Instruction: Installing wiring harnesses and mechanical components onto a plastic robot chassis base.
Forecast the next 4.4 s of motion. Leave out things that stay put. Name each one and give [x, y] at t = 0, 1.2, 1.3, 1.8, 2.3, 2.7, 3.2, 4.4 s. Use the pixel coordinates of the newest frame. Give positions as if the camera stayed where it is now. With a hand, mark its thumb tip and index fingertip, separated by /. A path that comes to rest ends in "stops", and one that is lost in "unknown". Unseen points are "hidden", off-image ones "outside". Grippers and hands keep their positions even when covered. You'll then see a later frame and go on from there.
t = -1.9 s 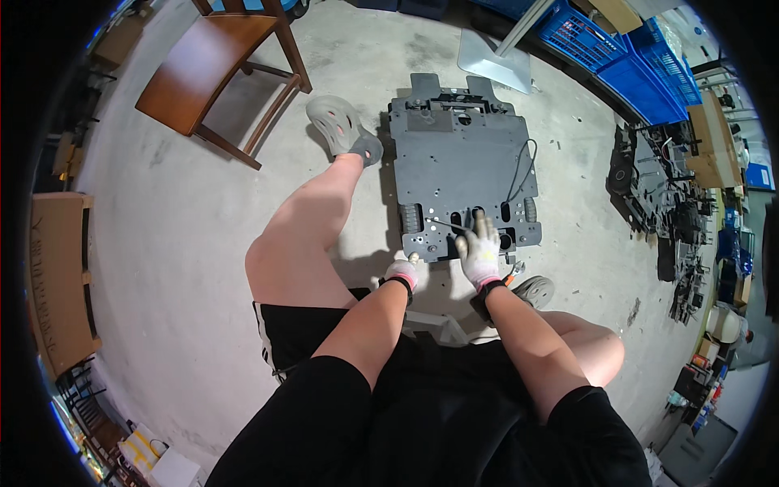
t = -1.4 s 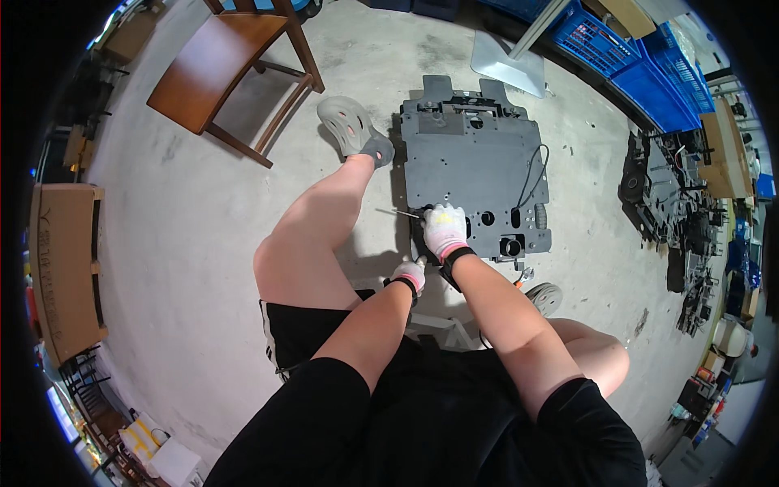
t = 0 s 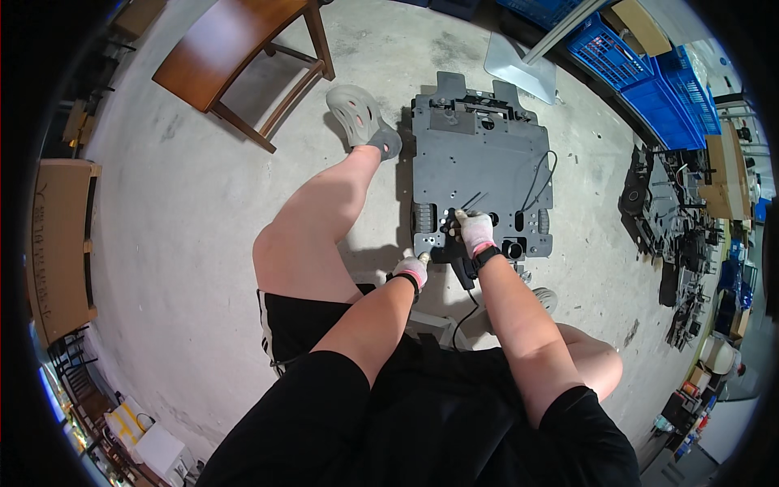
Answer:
black L-shaped hex key: [470, 202] hidden hidden [462, 226] [458, 229] [454, 231] hidden hidden
left hand: [426, 255]/[411, 262] [422, 280]/[414, 273] [417, 281]/[413, 273] [424, 249]/[413, 262] [424, 256]/[415, 271] [426, 252]/[420, 267] [427, 260]/[423, 256] [432, 250]/[416, 261]
right hand: [455, 210]/[454, 217] [409, 248]/[412, 229] [415, 240]/[420, 215] [471, 243]/[476, 240] [429, 186]/[440, 180] [462, 265]/[461, 254] [400, 227]/[410, 206] [443, 184]/[458, 175]

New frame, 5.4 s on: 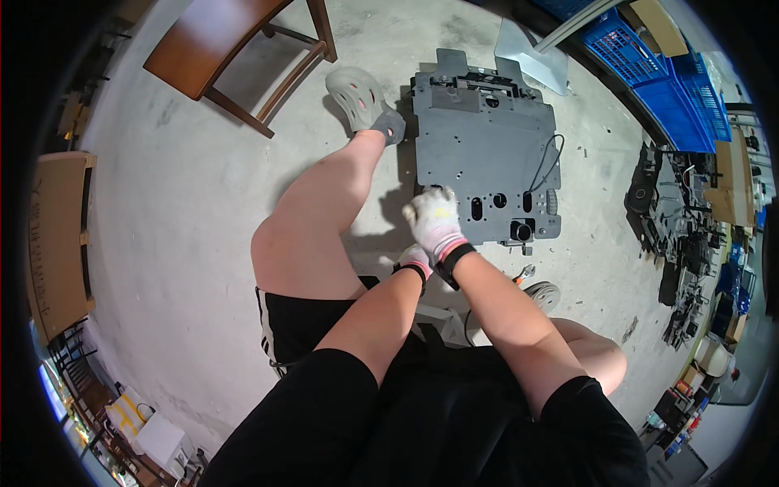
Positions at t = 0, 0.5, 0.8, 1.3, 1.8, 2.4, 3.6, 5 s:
black L-shaped hex key: hidden [470, 199] [471, 199] [472, 199] hidden hidden [458, 187] [472, 209]
right hand: [408, 207]/[420, 207] [482, 203]/[492, 198] [407, 208]/[413, 212] [494, 201]/[497, 202] [455, 235]/[463, 232] [470, 206]/[475, 198] [458, 194]/[464, 194] [479, 234]/[477, 242]

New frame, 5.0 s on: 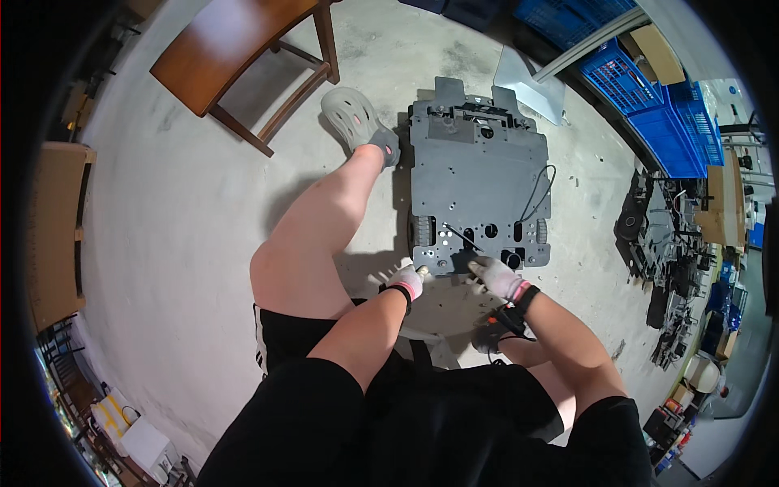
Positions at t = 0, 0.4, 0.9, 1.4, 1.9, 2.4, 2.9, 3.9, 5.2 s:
black L-shaped hex key: [463, 237] [462, 231] [462, 222] [457, 227] [458, 217] [458, 206] [455, 206] [445, 207] [458, 231]
right hand: [469, 263]/[467, 270] [430, 206]/[438, 207] [470, 229]/[481, 228] [463, 230]/[471, 229] [445, 210]/[446, 201] [450, 217]/[458, 208] [453, 224]/[458, 213] [438, 225]/[447, 210] [461, 232]/[465, 234]

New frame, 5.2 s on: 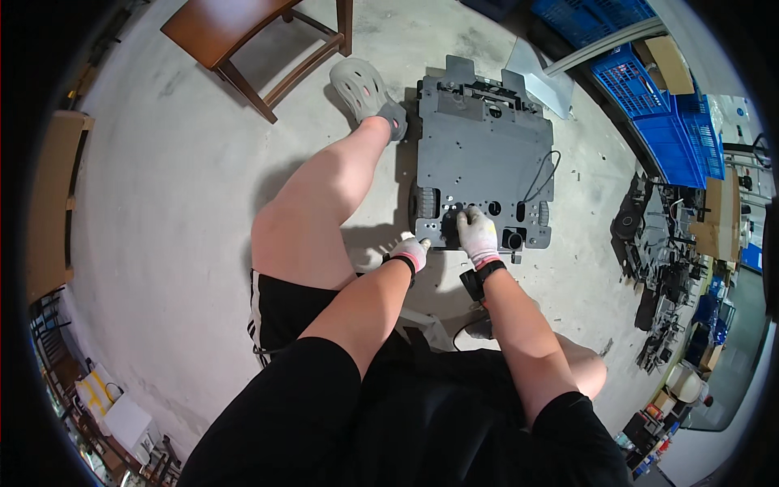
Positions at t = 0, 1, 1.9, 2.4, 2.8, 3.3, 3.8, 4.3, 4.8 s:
black L-shaped hex key: [460, 209] [452, 216] [452, 230] [469, 212] [451, 215] [423, 220] [469, 213] [446, 222] [433, 198]
left hand: [426, 239]/[409, 241] [430, 238]/[411, 241] [425, 240]/[406, 241] [425, 241]/[409, 244] [423, 251]/[413, 249] [429, 252]/[416, 248] [431, 258]/[414, 257] [415, 240]/[403, 240] [400, 225]/[396, 236]
right hand: [462, 211]/[466, 213] [449, 219]/[456, 221] [464, 246]/[472, 213] [486, 217]/[500, 208] [413, 211]/[421, 189] [431, 244]/[433, 211] [475, 227]/[498, 203] [445, 254]/[443, 230] [433, 215]/[443, 188]

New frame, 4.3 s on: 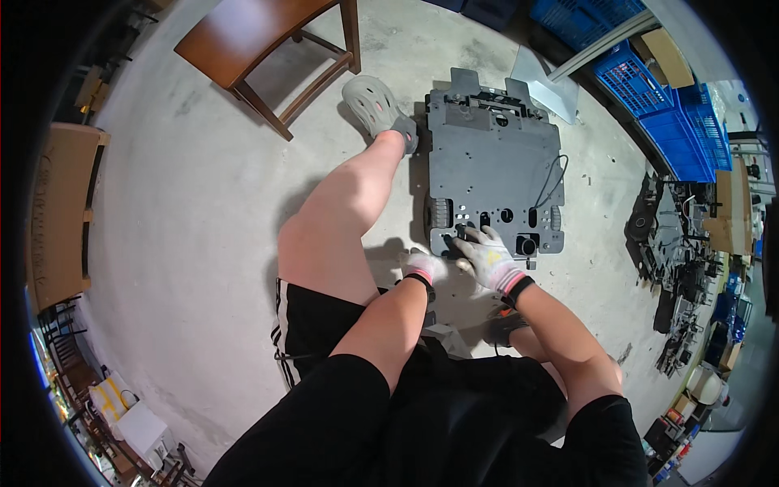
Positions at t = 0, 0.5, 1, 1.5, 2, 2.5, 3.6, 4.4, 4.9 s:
black L-shaped hex key: [460, 231] [446, 209] [478, 217] [479, 224] [456, 234] [470, 230] [467, 222] [457, 224] [463, 220]
left hand: [431, 251]/[420, 252] [416, 237]/[413, 248] [427, 227]/[421, 238] [438, 227]/[431, 226] [412, 221]/[415, 229] [447, 233]/[445, 229] [458, 230]/[460, 222] [458, 227]/[457, 224] [454, 218]/[458, 220]
right hand: [460, 263]/[457, 240] [447, 225]/[455, 198] [478, 229]/[495, 207] [477, 248]/[492, 227] [452, 251]/[451, 237] [477, 239]/[483, 238] [473, 230]/[472, 224] [450, 228]/[459, 211] [466, 220]/[464, 220]

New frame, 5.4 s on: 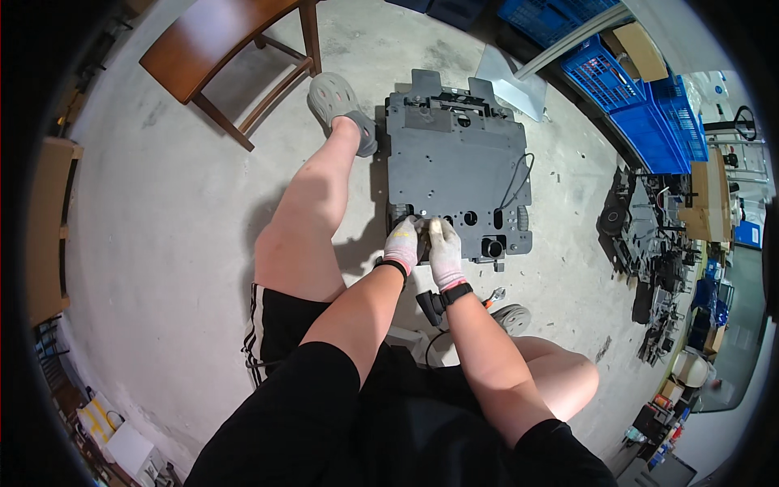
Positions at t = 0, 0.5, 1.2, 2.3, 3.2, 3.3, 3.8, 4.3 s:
black L-shaped hex key: [427, 223] [422, 238] [416, 226] [426, 215] [427, 214] [431, 216] [428, 209] [445, 207]
left hand: [410, 219]/[419, 220] [423, 231]/[425, 227] [419, 239]/[420, 236] [422, 228]/[421, 219] [424, 225]/[422, 218] [423, 227]/[423, 220] [425, 224]/[424, 220] [429, 214]/[423, 207]
right hand: [432, 220]/[423, 228] [417, 247]/[422, 241] [414, 233]/[415, 236] [431, 204]/[432, 216] [434, 218]/[438, 211] [440, 216]/[444, 211] [436, 208]/[431, 208] [466, 203]/[465, 195]

